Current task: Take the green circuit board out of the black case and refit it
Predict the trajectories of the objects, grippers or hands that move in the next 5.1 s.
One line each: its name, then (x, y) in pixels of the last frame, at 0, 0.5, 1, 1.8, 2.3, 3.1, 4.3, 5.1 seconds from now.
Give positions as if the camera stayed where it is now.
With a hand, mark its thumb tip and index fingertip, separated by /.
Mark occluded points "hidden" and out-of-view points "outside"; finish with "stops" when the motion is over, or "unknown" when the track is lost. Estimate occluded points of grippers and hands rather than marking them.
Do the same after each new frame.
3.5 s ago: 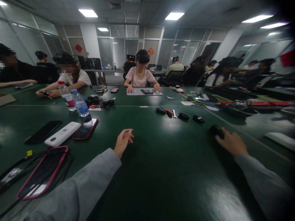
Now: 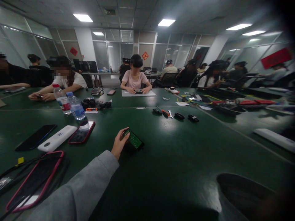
green circuit board: (133, 139) (136, 140) (132, 136) (135, 136) (136, 134) (135, 134) (134, 129) (146, 125)
black case: (132, 147) (136, 145) (139, 134) (143, 130) (152, 129) (143, 131) (142, 125) (142, 125)

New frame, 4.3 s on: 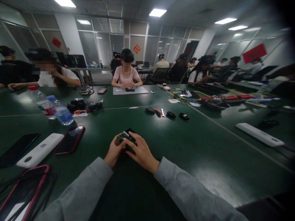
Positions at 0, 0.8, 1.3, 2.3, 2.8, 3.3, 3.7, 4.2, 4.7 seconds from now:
green circuit board: (125, 137) (138, 131) (137, 131) (120, 144) (121, 143) (121, 143) (122, 143) (124, 142) (132, 136)
black case: (131, 134) (131, 134) (129, 140) (132, 135) (134, 138) (134, 139) (137, 138) stops
left hand: (126, 142)/(123, 135) (123, 141)/(121, 135) (126, 143)/(122, 133) (118, 140)/(121, 138) (120, 140)/(121, 137) (120, 140)/(122, 138) (120, 140)/(123, 138) (116, 139)/(125, 136) (125, 150)/(123, 135)
right hand: (128, 154)/(124, 141) (137, 135)/(141, 130) (137, 134)/(140, 130) (128, 153)/(126, 140) (137, 143)/(138, 132) (139, 141)/(137, 133) (127, 157)/(123, 146) (127, 152)/(126, 137) (133, 142)/(134, 130)

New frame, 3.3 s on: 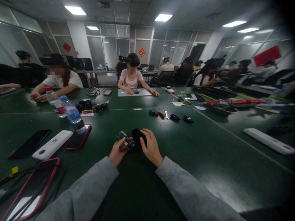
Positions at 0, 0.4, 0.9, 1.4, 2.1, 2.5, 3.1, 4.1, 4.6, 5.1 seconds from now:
green circuit board: (125, 141) (127, 141) (129, 140) (136, 134) (134, 139) (158, 130) (207, 127) (220, 126) (219, 127) (216, 127)
black case: (139, 137) (141, 136) (141, 136) (141, 136) (141, 136) (158, 134) (205, 131) (214, 132) (213, 132) (211, 132)
left hand: (125, 138)/(126, 136) (125, 138)/(128, 136) (121, 137)/(129, 134) (130, 147)/(128, 133) (117, 138)/(119, 133) (115, 137)/(117, 135) (116, 137)/(118, 134) (118, 137)/(120, 135) stops
right hand: (143, 139)/(142, 132) (131, 153)/(128, 143) (132, 149)/(131, 135) (137, 140)/(138, 128) (136, 144)/(135, 136) (159, 135)/(159, 128) (207, 132)/(212, 127) (219, 129)/(225, 124) (217, 131)/(222, 124) unknown

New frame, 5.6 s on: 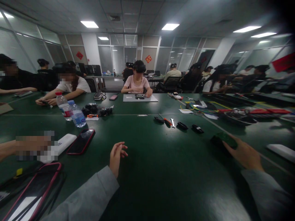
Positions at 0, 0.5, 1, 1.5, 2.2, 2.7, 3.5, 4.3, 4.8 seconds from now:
green circuit board: (226, 139) (225, 139) (229, 140) (225, 143) (141, 145) (132, 145) hidden (131, 146) (131, 146)
black case: (221, 144) (220, 143) (223, 143) (222, 146) (140, 148) (132, 150) (136, 151) (144, 143) (141, 149)
left hand: (121, 145)/(123, 143) (122, 146)/(124, 143) (122, 146)/(124, 143) (123, 146)/(124, 144) (131, 145)/(129, 141) (128, 144)/(127, 139) (132, 148)/(132, 143) (128, 144)/(131, 141) (128, 144)/(131, 142)
right hand: (223, 144)/(231, 135) (223, 144)/(231, 135) (225, 143)/(233, 137) (221, 147)/(226, 141) (144, 153)/(143, 141) (143, 150)/(143, 141) (139, 154)/(139, 142) (150, 144)/(148, 141) (147, 145)/(145, 143)

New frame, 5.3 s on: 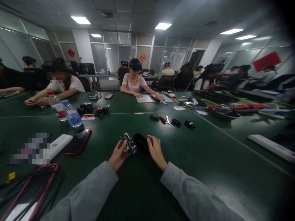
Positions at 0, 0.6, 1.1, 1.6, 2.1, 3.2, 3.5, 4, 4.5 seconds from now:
green circuit board: (129, 143) (129, 142) (131, 143) (134, 144) (137, 145) (154, 134) (150, 135) (146, 137) (135, 144)
left hand: (126, 142)/(128, 139) (127, 142)/(127, 139) (128, 145)/(127, 139) (129, 146)/(130, 140) (132, 148)/(132, 142) (129, 145)/(130, 141) (129, 145)/(130, 141) (128, 144)/(129, 141) (132, 148)/(134, 144)
right hand: (149, 139)/(147, 136) (139, 151)/(138, 139) (133, 155)/(134, 140) (135, 154)/(137, 139) (138, 150)/(139, 137) (158, 131)/(151, 132) (156, 133)/(149, 135) (151, 135)/(146, 135) (138, 150)/(136, 139)

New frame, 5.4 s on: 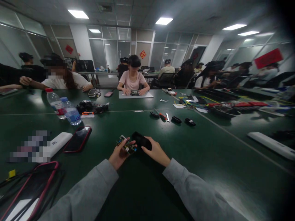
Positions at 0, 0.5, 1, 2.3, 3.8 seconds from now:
green circuit board: (127, 145) (128, 145) (128, 146) (129, 144) (150, 136)
black case: (142, 141) (143, 139) (147, 138) (151, 140) (151, 140)
right hand: (144, 147)/(143, 138) (145, 145)/(147, 133) (148, 143)/(152, 136) (129, 155)/(126, 142) (151, 143)/(149, 131)

